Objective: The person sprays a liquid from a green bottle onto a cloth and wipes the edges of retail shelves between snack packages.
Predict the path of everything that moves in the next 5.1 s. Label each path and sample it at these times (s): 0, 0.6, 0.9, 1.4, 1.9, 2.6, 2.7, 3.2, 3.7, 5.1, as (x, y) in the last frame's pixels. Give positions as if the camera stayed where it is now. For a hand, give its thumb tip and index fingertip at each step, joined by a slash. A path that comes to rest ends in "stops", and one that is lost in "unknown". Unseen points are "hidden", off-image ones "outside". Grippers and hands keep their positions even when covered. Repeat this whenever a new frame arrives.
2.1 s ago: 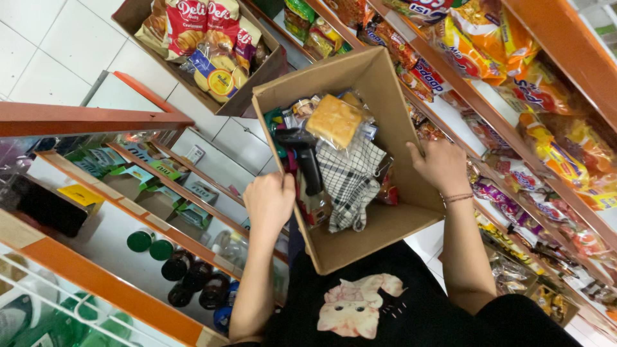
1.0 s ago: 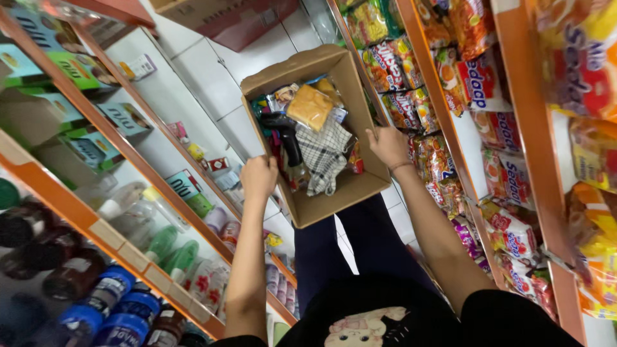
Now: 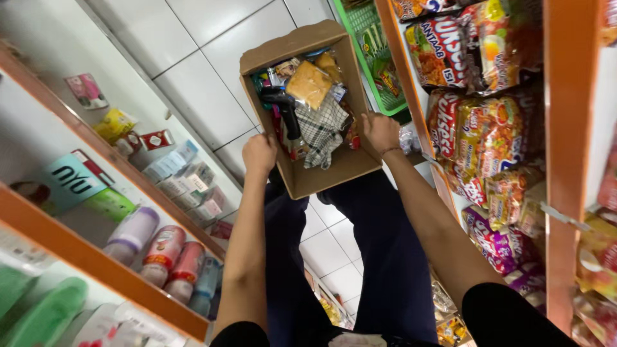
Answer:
cardboard box of assorted goods: (310, 109) (309, 119) (306, 122) (312, 149) stops
black barcode scanner: (284, 108) (284, 108) (284, 108) (281, 130) (291, 145) (281, 161) (279, 169) (275, 199) (250, 212) (332, 92)
checkered and olive cloth bundle: (320, 128) (320, 128) (320, 128) (320, 128) (322, 175) (354, 165) (353, 170) (310, 223) (319, 224) (285, 135)
left hand: (271, 135)/(268, 140) (274, 137)/(271, 146) (269, 137)/(268, 145) (308, 149)/(277, 138) (310, 150)/(283, 149) (294, 180)/(283, 162) (292, 191)/(285, 166) (296, 245)/(273, 206) (281, 289)/(225, 246) (189, 80)/(170, 36)
right hand: (363, 116)/(370, 122) (363, 118)/(370, 124) (359, 114)/(367, 120) (324, 154)/(333, 120) (325, 160)/(332, 151) (371, 154)/(382, 135) (365, 157)/(374, 137) (309, 229)/(313, 183) (310, 191)/(309, 173) (345, 96)/(341, 82)

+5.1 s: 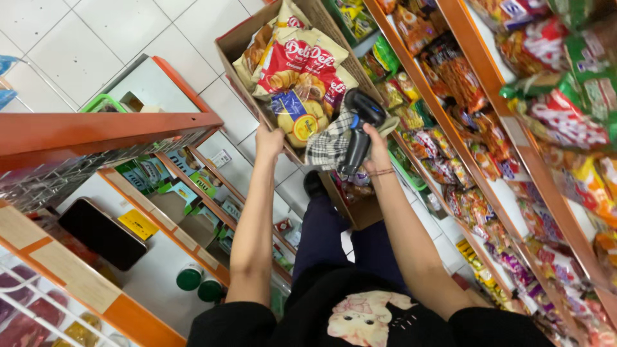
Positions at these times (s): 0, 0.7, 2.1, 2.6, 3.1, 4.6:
black barcode scanner: (360, 128) (454, 166) (432, 180) (432, 190) (477, 258) outside
checkered and olive cloth bundle: (331, 145) (414, 170) (404, 186) (404, 195) (442, 251) outside
cardboard box of Deli croissant packs: (297, 77) (341, 121) (373, 143) (366, 165) (366, 165) hidden
left hand: (280, 132)/(271, 113) (326, 172)/(322, 158) (380, 167)/(355, 158) (394, 172)/(387, 152) (484, 260)/(505, 237) outside
right hand: (365, 126)/(363, 120) (461, 168)/(445, 161) (436, 183)/(426, 179) (434, 193)/(424, 189) (467, 254)/(455, 240) outside

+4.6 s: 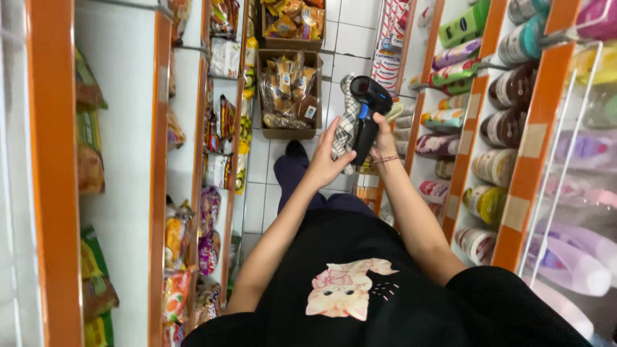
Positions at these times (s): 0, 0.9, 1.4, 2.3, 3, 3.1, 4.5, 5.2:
black barcode scanner: (367, 114) (303, 74) (290, 58) (294, 33) stops
checkered and olive cloth bundle: (345, 125) (288, 94) (286, 75) (285, 55) stops
cardboard box of yellow noodle packs: (293, 19) (293, 19) (271, 34) (274, 16) (270, 16) (266, 18) (222, 68) (193, 83)
left hand: (353, 155)/(336, 116) (276, 115)/(270, 100) (244, 99)/(237, 98) (260, 92)/(253, 87) (263, 90)/(264, 88) (260, 88)/(262, 87) (215, 82)/(213, 77) (209, 114)/(213, 113)
right hand: (375, 115)/(362, 115) (307, 81)/(313, 76) (287, 67)/(303, 55) (318, 51)/(331, 45) (311, 62)/(312, 59) (312, 64)/(312, 61) (311, 74)/(307, 71) (305, 99)/(301, 96)

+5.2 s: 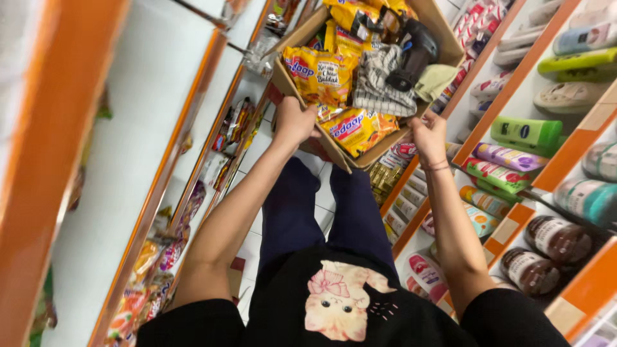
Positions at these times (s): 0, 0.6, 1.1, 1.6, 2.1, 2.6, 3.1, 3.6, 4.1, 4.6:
cardboard box of yellow noodle packs: (364, 77) (327, 150) (289, 220) (273, 206) (273, 190) (281, 182) (301, 188) (295, 159) (297, 136) (301, 121)
left hand: (314, 107)/(313, 107) (292, 209)/(294, 201) (268, 303)/(272, 301) (243, 276)/(249, 270) (245, 247)/(250, 244) (259, 238)/(261, 239) (274, 233)/(274, 230) (276, 195)/(278, 194) (282, 171)/(283, 170) (287, 159)/(285, 156)
right hand: (411, 121)/(406, 116) (393, 175)/(387, 173) (355, 229)/(348, 222) (330, 224)/(327, 218) (323, 213)/(318, 203) (332, 210)/(329, 197) (343, 214)/(339, 203) (333, 179)/(331, 169) (332, 155)/(331, 143) (331, 142)/(333, 131)

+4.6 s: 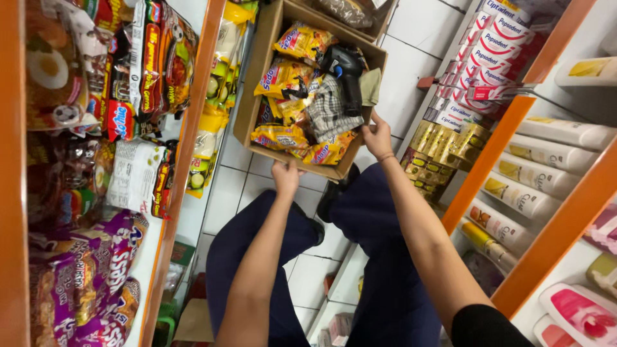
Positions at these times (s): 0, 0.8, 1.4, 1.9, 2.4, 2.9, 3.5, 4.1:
cardboard box of yellow noodle packs: (310, 92) (37, 213) stops
left hand: (294, 158)/(291, 152) (273, 233)/(273, 212) outside outside outside outside outside outside
right hand: (362, 124)/(365, 104) (334, 185)/(329, 162) outside outside outside outside outside outside

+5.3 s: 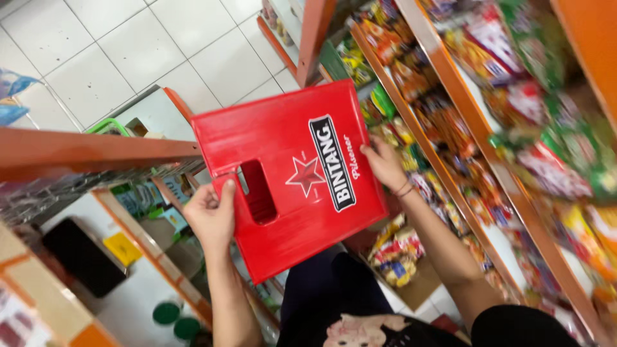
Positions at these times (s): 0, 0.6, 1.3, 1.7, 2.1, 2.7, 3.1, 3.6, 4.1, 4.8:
red Bintang plastic crate: (289, 178) outside outside outside hidden hidden hidden hidden outside outside
left hand: (228, 182)/(228, 186) (314, 218)/(310, 211) outside outside outside outside outside outside outside outside
right hand: (364, 147)/(362, 137) (546, 240)/(538, 212) outside outside outside outside outside outside outside/(558, 342) (458, 291)/(457, 285)

